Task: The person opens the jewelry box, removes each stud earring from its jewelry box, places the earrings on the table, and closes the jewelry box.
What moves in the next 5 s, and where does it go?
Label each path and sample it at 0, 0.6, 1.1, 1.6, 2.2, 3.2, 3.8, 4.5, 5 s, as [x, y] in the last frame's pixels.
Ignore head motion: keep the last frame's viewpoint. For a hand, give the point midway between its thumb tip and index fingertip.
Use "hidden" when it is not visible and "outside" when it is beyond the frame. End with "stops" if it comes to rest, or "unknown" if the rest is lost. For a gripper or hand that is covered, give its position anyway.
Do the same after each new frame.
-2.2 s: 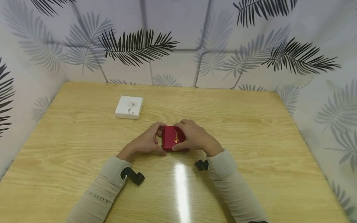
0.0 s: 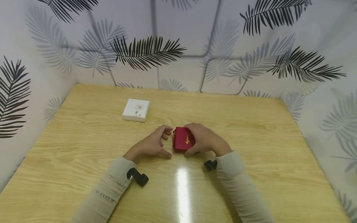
red jewelry box lid: [185, 139] [194, 134] [201, 128] [206, 121] [210, 117] stops
red jewelry box base: [182, 151] [190, 144] [197, 139] [201, 132] [206, 127] stops
left hand: [174, 140] [173, 139] [162, 135] [147, 125] [133, 115] [126, 112] [128, 110] [133, 109] [134, 108]
right hand: [185, 139] [193, 134] [199, 128] [203, 121] [208, 117] stops

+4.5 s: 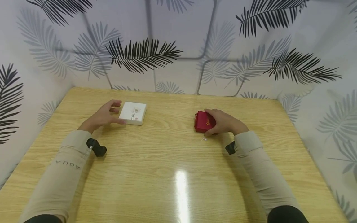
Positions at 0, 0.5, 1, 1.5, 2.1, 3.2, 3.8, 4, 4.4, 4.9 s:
white jewelry box lid: [133, 112] [133, 112] [133, 112] [135, 114] [141, 117] [149, 123] [153, 126] [155, 128] [159, 132] [164, 136]
white jewelry box base: [131, 123] [131, 122] [132, 123] [134, 124] [139, 127] [148, 133] [151, 137] [153, 140] [158, 144] [163, 149]
left hand: [130, 111] [131, 111] [133, 111] [134, 113] [140, 116] [147, 121] [150, 124] [151, 126] [154, 130] [158, 134]
right hand: [204, 121] [204, 121] [204, 119] [200, 120] [195, 123] [187, 128] [186, 130] [185, 131] [183, 132] [180, 135]

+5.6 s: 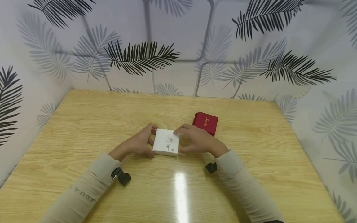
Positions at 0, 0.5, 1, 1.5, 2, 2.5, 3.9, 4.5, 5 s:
left hand: [159, 139] [159, 140] [160, 142] [160, 143] [159, 144] [160, 144] [160, 145] stops
right hand: [177, 140] [173, 142] [167, 144] stops

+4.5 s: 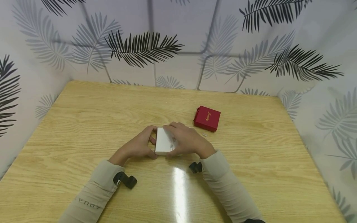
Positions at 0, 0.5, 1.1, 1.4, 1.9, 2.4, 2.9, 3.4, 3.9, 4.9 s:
white jewelry box lid: [167, 140] [167, 140] [170, 135] [172, 128] [173, 121] [173, 118] [175, 114] stops
white jewelry box base: [163, 154] [164, 154] [168, 151] [169, 145] stops
right hand: [166, 140] [167, 139] [170, 135] [170, 129] [172, 121] [171, 117] [174, 112] [177, 111] [177, 112] [172, 114]

